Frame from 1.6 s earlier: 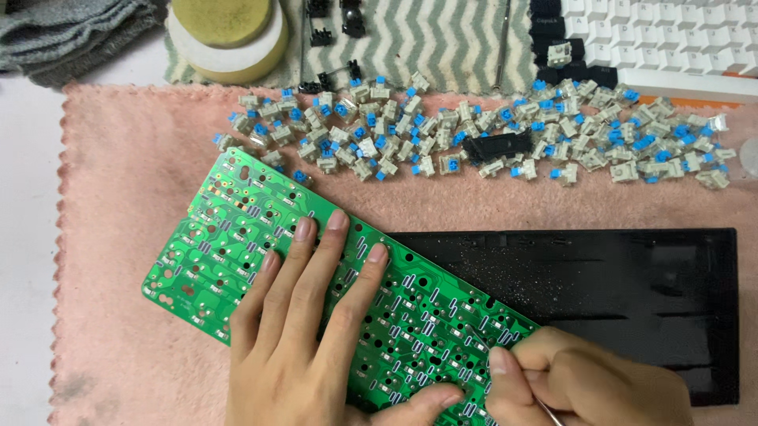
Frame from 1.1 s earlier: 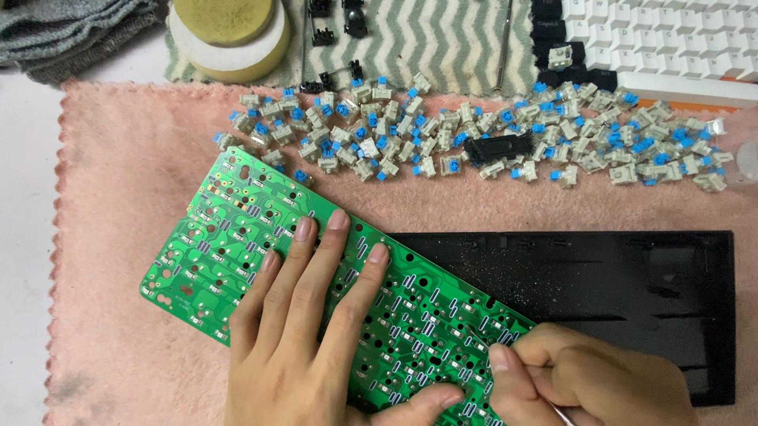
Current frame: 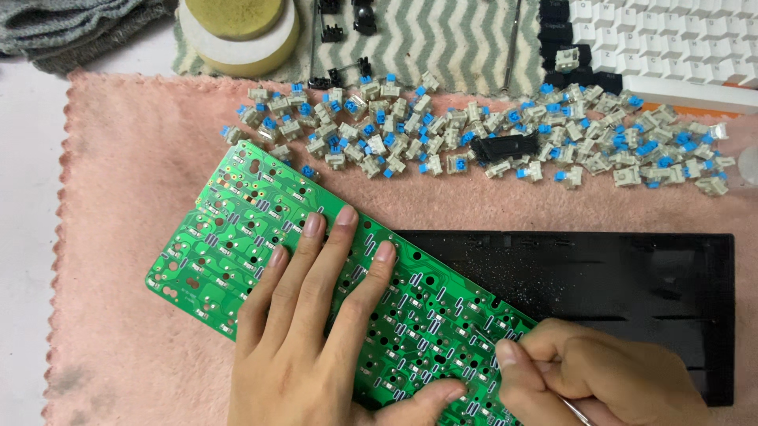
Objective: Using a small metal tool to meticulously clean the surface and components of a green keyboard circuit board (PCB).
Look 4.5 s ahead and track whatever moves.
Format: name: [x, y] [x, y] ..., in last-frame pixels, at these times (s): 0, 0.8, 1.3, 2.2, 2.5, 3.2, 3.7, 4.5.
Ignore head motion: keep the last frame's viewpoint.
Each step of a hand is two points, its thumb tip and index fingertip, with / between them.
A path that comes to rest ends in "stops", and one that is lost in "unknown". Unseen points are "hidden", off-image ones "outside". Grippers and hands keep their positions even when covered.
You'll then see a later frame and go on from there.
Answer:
green keyboard circuit board: [388, 334] [390, 331] [390, 331] [390, 336] [394, 335] [375, 350] [437, 358] [449, 331]
thin metal precision screwdriver: [547, 388] [553, 391] [554, 390] [556, 393] [562, 394] [612, 380] [567, 365] [499, 343]
left hand: [471, 386]/[391, 249] [473, 384]/[391, 247] [472, 382]/[392, 247] [473, 388]/[391, 253] [473, 389]/[392, 251] [425, 364]/[465, 344] [461, 327]/[425, 299] [462, 341]/[444, 306]
right hand: [508, 355]/[563, 392] [508, 359]/[556, 400] [508, 357]/[548, 390] [508, 354]/[563, 405] [515, 352]/[565, 399] [543, 355]/[603, 381] [533, 382]/[588, 406] [479, 310]/[515, 365]

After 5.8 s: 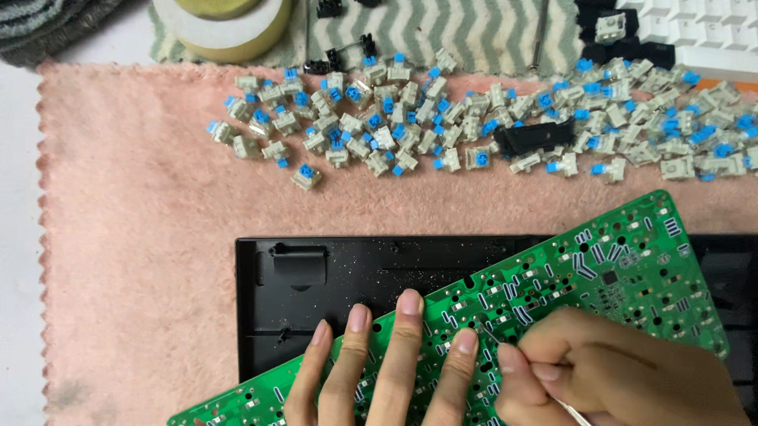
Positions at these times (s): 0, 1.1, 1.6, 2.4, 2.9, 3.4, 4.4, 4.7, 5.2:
green keyboard circuit board: [462, 364] [461, 364] [461, 363] [462, 361] [467, 362] [446, 363] [426, 359] stops
thin metal precision screwdriver: [550, 392] [557, 390] [557, 390] [554, 390] [555, 392] [580, 345] [499, 331] [498, 332] [493, 332]
left hand: [466, 356]/[467, 328] [465, 361]/[469, 330] [466, 360]/[469, 330] [470, 362]/[469, 329] [474, 364]/[472, 330] [478, 357]/[475, 335] [469, 325]/[424, 298] [488, 350]/[458, 321] [485, 352]/[469, 328]
right hand: [513, 340]/[575, 408] [501, 341]/[579, 400] [501, 341]/[585, 399] [507, 340]/[562, 397] [516, 338]/[582, 397] [555, 326]/[586, 378] [504, 328]/[552, 378] [505, 340]/[550, 386] [505, 339]/[545, 385]

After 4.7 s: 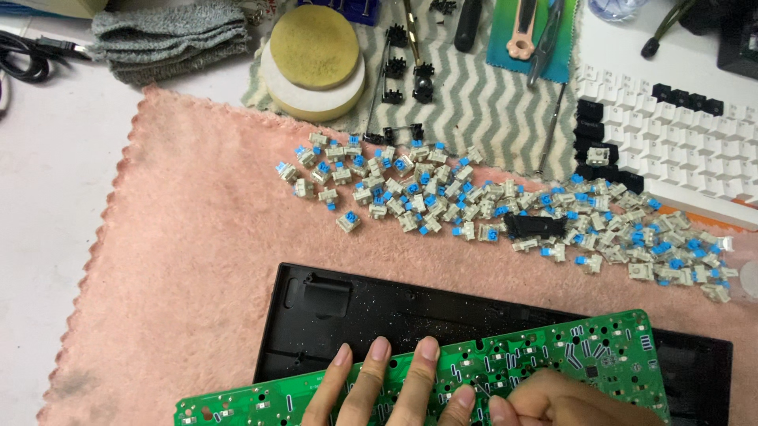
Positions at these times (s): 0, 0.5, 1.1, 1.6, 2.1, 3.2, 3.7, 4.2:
green keyboard circuit board: [424, 406] [425, 409] [427, 411] [433, 410] [434, 408] outside outside outside
thin metal precision screwdriver: [488, 394] [483, 394] [483, 400] [483, 396] [483, 392] [649, 303] outside outside
small black double-ended brush: [535, 225] [535, 225] [535, 225] [535, 225] [535, 225] [559, 259] [501, 338] hidden
left hand: [482, 407]/[459, 375] [479, 408]/[468, 384] [475, 408]/[471, 385] [478, 414]/[468, 387] [484, 421]/[472, 393] outside outside outside
right hand: [494, 402]/outside [494, 401]/outside [499, 418]/outside [500, 395]/outside [500, 390]/outside [561, 310]/[576, 300] outside [551, 406]/[528, 389]

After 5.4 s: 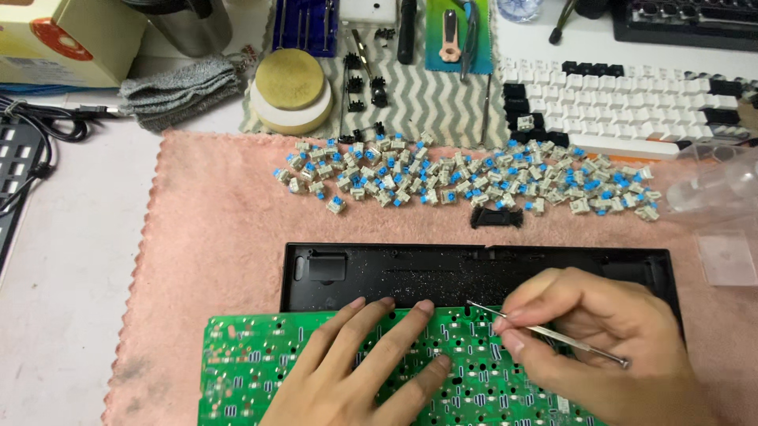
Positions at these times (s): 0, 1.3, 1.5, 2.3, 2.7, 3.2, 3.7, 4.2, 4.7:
green keyboard circuit board: [405, 379] [412, 331] stops
thin metal precision screwdriver: [548, 334] [487, 315] [483, 320] stops
left hand: [424, 375]/[443, 359] [424, 329]/[441, 317] [414, 332]/[441, 320] [410, 335]/[438, 321] [412, 335]/[438, 321] [411, 334]/[438, 321] [411, 336]/[437, 321] [415, 335]/[437, 321] [418, 335]/[440, 323]
right hand: [508, 345]/[517, 335] [472, 298]/[461, 301] [472, 297]/[464, 310] [475, 308]/[465, 309] [476, 311]/[465, 305] [470, 310]/[465, 311] [473, 308]/[462, 303] [472, 306]/[462, 306] [472, 301]/[465, 308]

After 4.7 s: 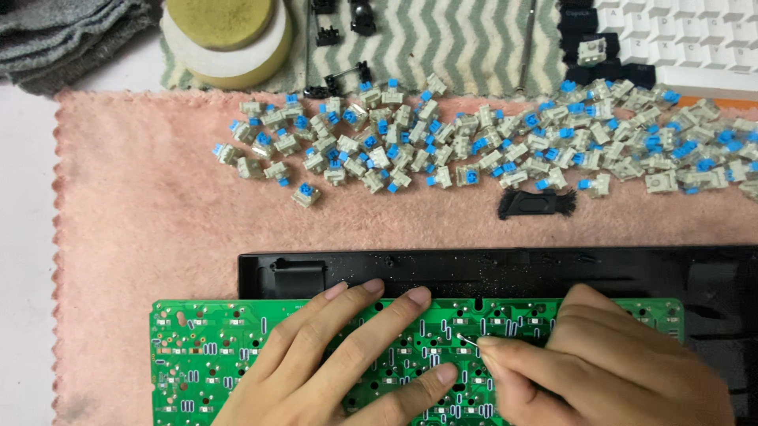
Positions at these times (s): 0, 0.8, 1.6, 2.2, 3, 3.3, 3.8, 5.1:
green keyboard circuit board: [417, 381] [421, 381] [431, 379] [466, 385] [444, 360] [440, 358] [442, 363] [446, 367]
thin metal precision screwdriver: [509, 359] [518, 360] [548, 362] [583, 369] [535, 355] [519, 351] stops
left hand: [422, 375]/[454, 366] [422, 376]/[455, 366] [430, 371]/[465, 365] [486, 380]/[508, 368] [472, 357]/[503, 342] [462, 355]/[499, 339] [453, 360]/[490, 346] [447, 368]/[484, 349]
right hand: [500, 332]/[489, 340] [518, 338]/[503, 341] [534, 337]/[523, 332] [551, 350]/[524, 336] [512, 331]/[497, 326] [513, 337]/[496, 330] [521, 332]/[495, 325] [518, 333]/[502, 326]

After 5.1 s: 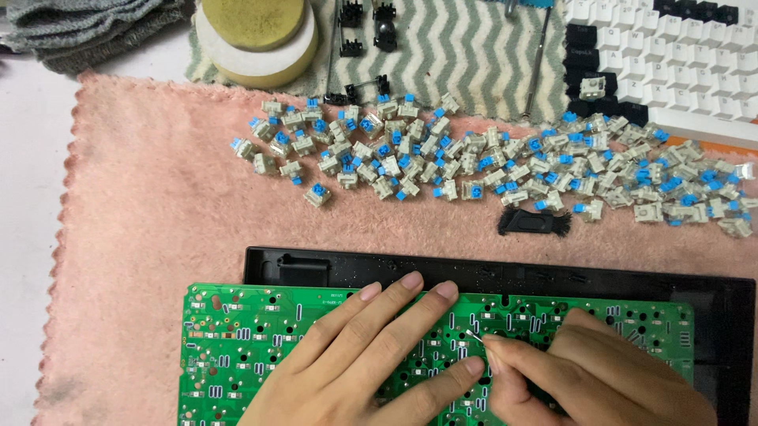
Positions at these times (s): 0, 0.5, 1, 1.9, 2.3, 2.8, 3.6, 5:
green keyboard circuit board: [438, 376] [439, 375] [441, 377] [457, 379] [458, 378] [458, 382] [429, 393] [445, 423]
thin metal precision screwdriver: [509, 362] [510, 359] [517, 369] [514, 371] [515, 367] [553, 376] [654, 362] [747, 408]
left hand: [439, 377]/[476, 362] [437, 379]/[476, 361] [435, 374]/[478, 361] [445, 373]/[490, 352] [441, 369]/[489, 353] [439, 379]/[487, 367] [435, 423]/[483, 383] outside
right hand: [507, 349]/[493, 341] [505, 344]/[494, 347] [507, 345]/[494, 346] [504, 342]/[496, 350] [505, 342]/[497, 351] [516, 360]/[494, 334] [600, 353]/[614, 361] [625, 357]/[726, 425]

